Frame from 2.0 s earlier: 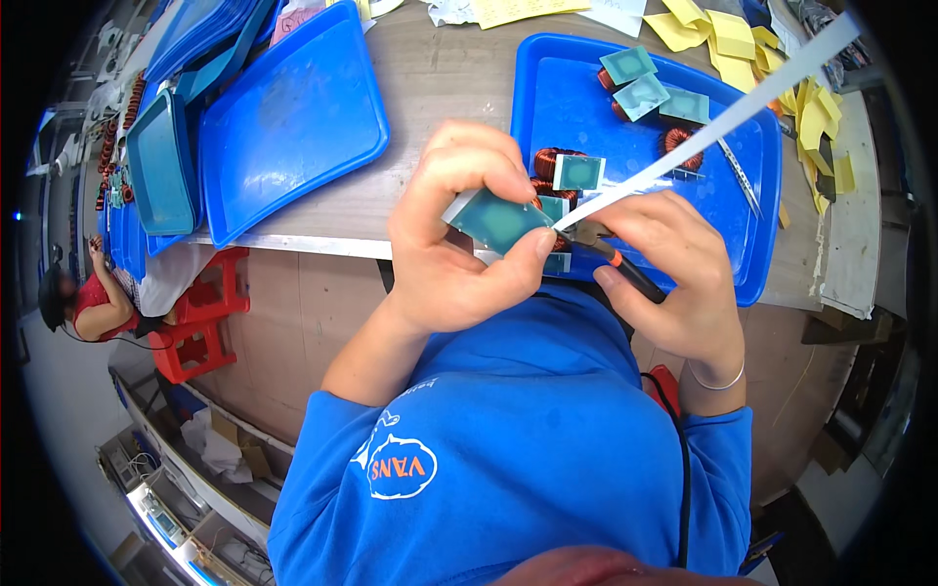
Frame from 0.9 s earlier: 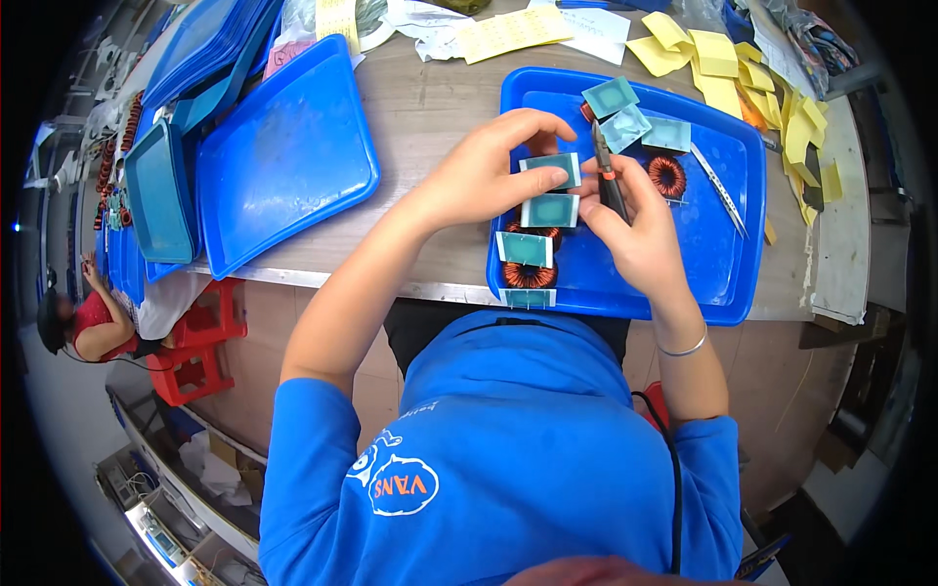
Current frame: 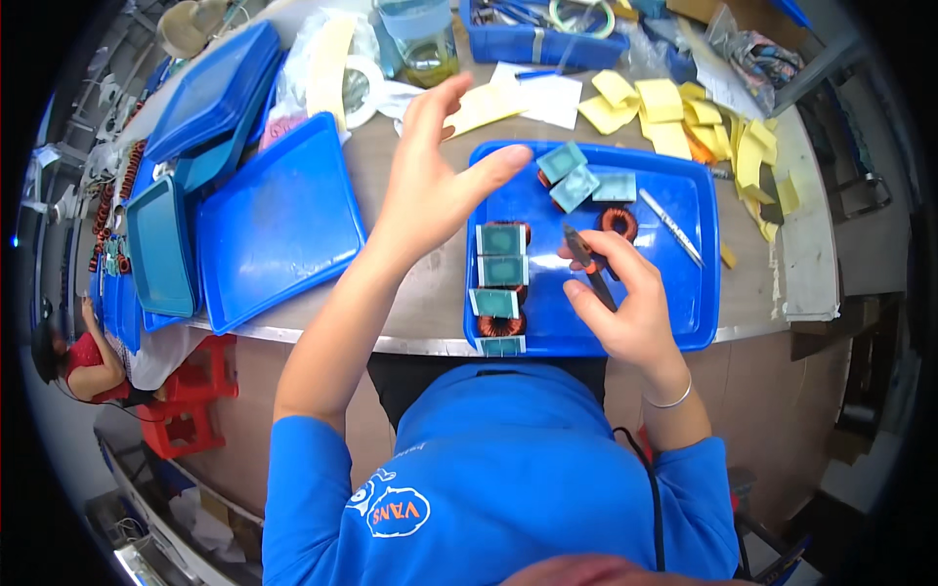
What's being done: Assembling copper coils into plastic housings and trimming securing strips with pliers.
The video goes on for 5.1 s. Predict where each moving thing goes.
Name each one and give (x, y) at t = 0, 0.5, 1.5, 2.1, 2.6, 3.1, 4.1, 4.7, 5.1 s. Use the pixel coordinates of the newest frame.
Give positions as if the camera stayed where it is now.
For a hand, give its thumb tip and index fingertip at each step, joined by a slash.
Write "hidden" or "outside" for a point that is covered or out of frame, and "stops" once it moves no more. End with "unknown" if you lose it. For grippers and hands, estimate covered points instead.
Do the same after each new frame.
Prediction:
black and orange cutting pliers: (589, 267) (685, 248) (691, 246) (706, 250) (667, 236) (639, 252) (635, 256) (629, 259) (570, 324)
long white tape strip: hidden (627, 165) (671, 182) (673, 185) (618, 208) (586, 236) (580, 233) (578, 234) (547, 224)
copper coil on green base: (560, 163) (560, 163) (580, 147) (575, 145) (474, 238) (508, 304) (504, 305) (503, 307) (438, 294)
left hand: (520, 153)/(479, 92) (610, 200)/(633, 212) (562, 159)/(566, 134) (571, 155)/(583, 117) (478, 261)/(456, 182) (541, 360)/(489, 244) (535, 346)/(492, 254) (532, 350)/(494, 258) (477, 314)/(432, 254)
right hand: (574, 285)/(576, 242) (609, 271)/(650, 226) (653, 264)/(660, 219) (663, 263)/(679, 211) (615, 274)/(625, 197) (578, 290)/(590, 209) (568, 289)/(586, 207) (566, 280)/(588, 199) (569, 336)/(557, 293)

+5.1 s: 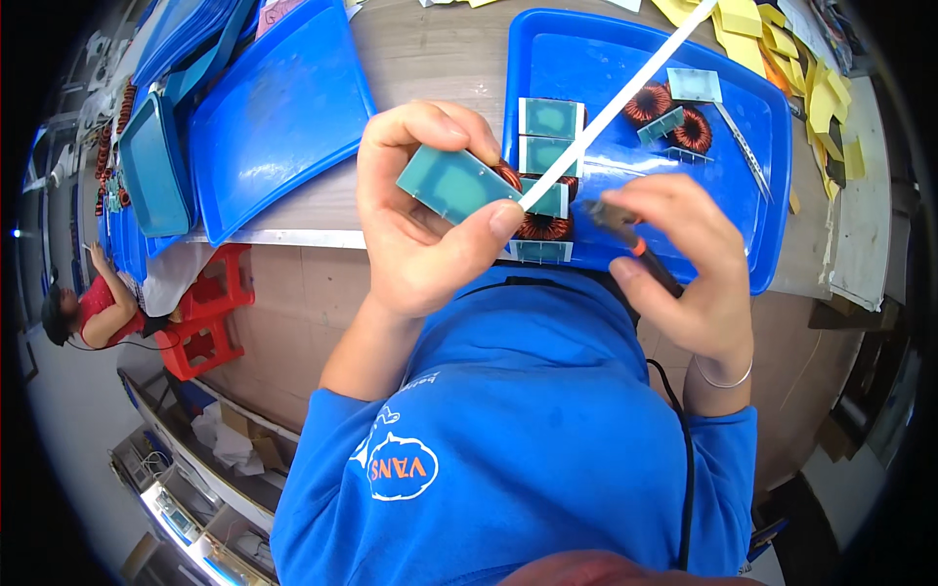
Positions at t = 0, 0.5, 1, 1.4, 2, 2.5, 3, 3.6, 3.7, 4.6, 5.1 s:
black and orange cutting pliers: (633, 242) (605, 241) (608, 242) (609, 264) (797, 173) (749, 142) (712, 146) (709, 155) (709, 157) (717, 178) (612, 246)
long white tape strip: (623, 100) (634, 102) (648, 105) (647, 102) (755, 116) (705, 113) (680, 112) (676, 116) (676, 116) (644, 124) (661, 121)
copper coil on green base: (459, 186) (469, 203) (484, 208) (501, 234) (563, 250) (558, 201) (554, 197) (554, 208) (553, 208) (506, 208) (490, 214)
left hand: (514, 216)/(451, 128) (525, 229)/(473, 151) (530, 231)/(492, 150) (553, 225)/(558, 212) (599, 294)/(576, 143) (565, 268)/(563, 140) (568, 263)/(559, 126) (560, 277)/(563, 152) (566, 277)/(563, 158) (551, 255)/(519, 170) (543, 230)/(506, 185)
right hand: (628, 256)/(621, 199) (607, 261)/(592, 206) (612, 256)/(595, 206) (608, 281)/(595, 226) (712, 192)/(752, 133) (684, 180)/(696, 101) (643, 186)/(663, 117) (634, 199)/(655, 125) (631, 200)/(654, 128) (647, 203)/(689, 126) (615, 263)/(597, 210)

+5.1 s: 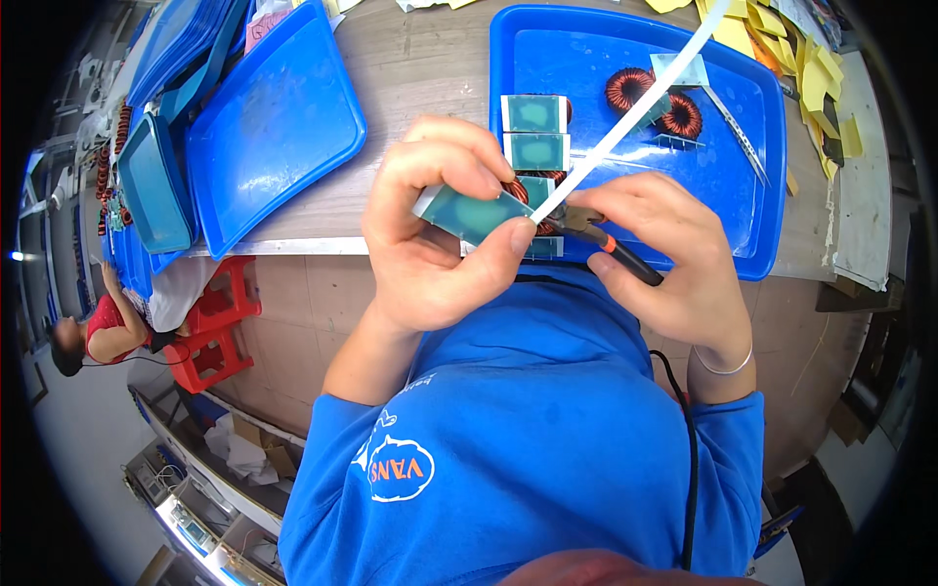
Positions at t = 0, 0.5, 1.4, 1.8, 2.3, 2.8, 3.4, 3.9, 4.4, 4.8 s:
black and orange cutting pliers: (602, 239) (601, 238) (701, 168) (697, 178) (800, 205) (834, 228) (804, 187) (744, 177) stops
long white tape strip: (640, 108) (642, 106) (742, 45) (738, 51) (819, 136) (844, 172) (778, 135) (711, 126) stops
copper coil on green base: (473, 214) (483, 215) (549, 80) (545, 79) stops
copper coil on green base: (635, 95) (635, 95) (635, 95) (635, 95) (635, 95) (652, 109) (565, 169) (566, 206) stops
left hand: (529, 227)/(487, 184) (529, 222)/(500, 186) (528, 78)/(543, 30) (599, 72)/(596, 60) (689, 200)/(687, 185) (622, 119)/(657, 74) (612, 221)/(544, 69) (570, 284)/(552, 112) (577, 275)/(555, 111) (587, 274)/(557, 123)
right hand: (607, 256)/(585, 204) (604, 251)/(583, 202) (671, 188)/(681, 136) (671, 196)/(682, 139) (722, 217)/(764, 174) (774, 213)/(819, 189) (744, 216)/(772, 133) (661, 207)/(704, 124) (664, 205)/(707, 127) (646, 201)/(692, 135)

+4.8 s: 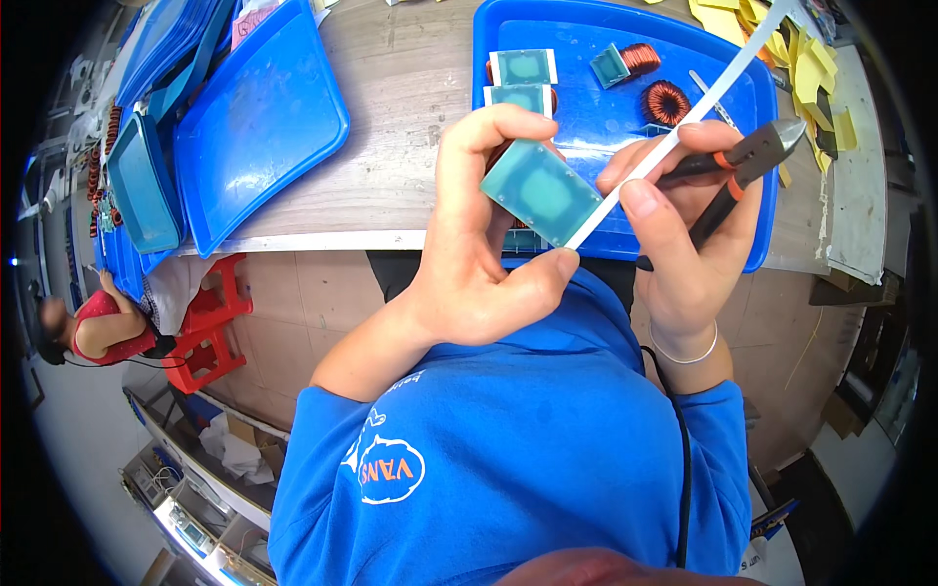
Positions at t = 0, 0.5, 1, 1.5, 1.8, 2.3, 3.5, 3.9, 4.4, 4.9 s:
black and orange cutting pliers: (730, 171) (644, 223) (599, 229) (604, 230) (599, 256) (763, 183) (713, 150) (716, 157) (709, 162) (708, 177)
long white tape strip: (692, 117) (640, 95) (662, 96) (684, 97) (716, 126) (756, 90) (666, 97) (666, 102) stops
copper coil on green base: (542, 193) (467, 172) (468, 187) (476, 190) (482, 221) (537, 244) (531, 197) (531, 197) (525, 205) (524, 214)
left hand: (569, 266)/(535, 111) (528, 222)/(468, 94) (522, 214)/(473, 123) (529, 219)/(479, 124) (549, 227)/(553, 208) (584, 289)/(587, 167) (550, 282)/(528, 117) (544, 279)/(527, 119) (560, 271)/(519, 129) (559, 279)/(530, 152)
right hand: (629, 189)/(677, 122) (617, 232)/(626, 169) (596, 242)/(578, 190) (602, 247)/(578, 195) (598, 256)/(580, 209) (654, 180)/(712, 133) (622, 189)/(650, 109) (619, 193)/(655, 114) (615, 192)/(650, 120) (620, 187)/(655, 133)

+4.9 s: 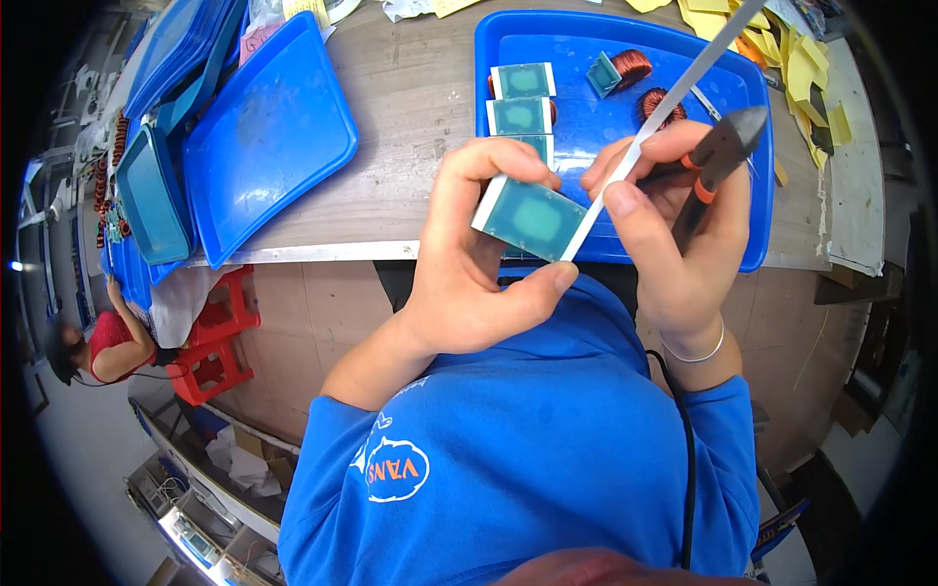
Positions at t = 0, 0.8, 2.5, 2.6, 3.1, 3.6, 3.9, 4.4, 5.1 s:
black and orange cutting pliers: (701, 176) (601, 240) (700, 175) (668, 189) (781, 189) (697, 193) (815, 239) (779, 165) (751, 162)
long white tape strip: (663, 111) (637, 93) (775, 52) (744, 61) (735, 113) (751, 89) (854, 204) (781, 130) (756, 129)
copper coil on green base: (529, 218) (461, 200) (523, 51) stops
copper coil on green base: (617, 72) (617, 72) (617, 72) (617, 72) (617, 72) (635, 67) (619, 61) (563, 173) (555, 180)
left hand: (564, 280)/(533, 159) (519, 227)/(468, 154) (542, 40)/(537, 21) (593, 97)/(600, 76) (647, 193)/(652, 181) (633, 74)/(630, 33) (632, 66)/(616, 34) (556, 210)/(543, 108) (603, 238)/(547, 101)
right hand: (619, 190)/(650, 137) (600, 252)/(591, 208) (661, 189)/(673, 133) (640, 205)/(645, 140) (691, 196)/(740, 145) (685, 210)/(689, 161) (768, 255)/(777, 197) (719, 196)/(724, 112) (683, 193)/(691, 120)

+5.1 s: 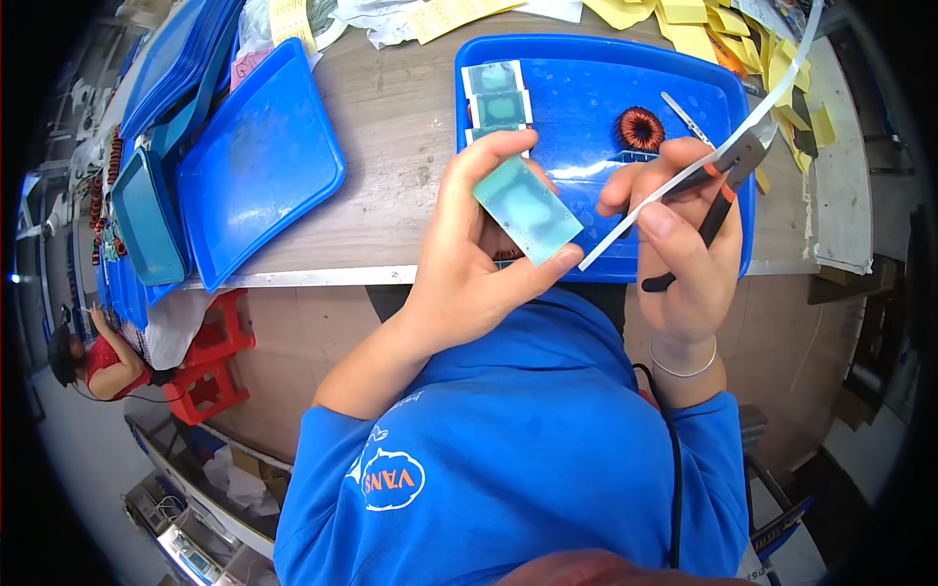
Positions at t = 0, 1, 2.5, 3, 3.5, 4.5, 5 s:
black and orange cutting pliers: (721, 180) (695, 192) (578, 254) (579, 255) (585, 262) (745, 184) (707, 175)
long white tape strip: (725, 146) (702, 156) (613, 114) (627, 114) (658, 121) (714, 133) (683, 129)
copper coil on green base: (526, 209) (532, 223) (454, 215) (462, 224) (468, 234) (529, 255) (521, 200)
left hand: (576, 262)/(520, 130) (540, 287)/(532, 150) (499, 240)/(459, 162) (506, 246)/(475, 174) (522, 245)/(522, 208) (558, 293)/(557, 186) (538, 232)/(503, 117)
right hand: (652, 216)/(661, 142) (616, 229)/(629, 151) (580, 269)/(562, 222) (579, 268)/(562, 221) (584, 274)/(566, 233) (669, 207)/(699, 156) (638, 207)/(659, 151)

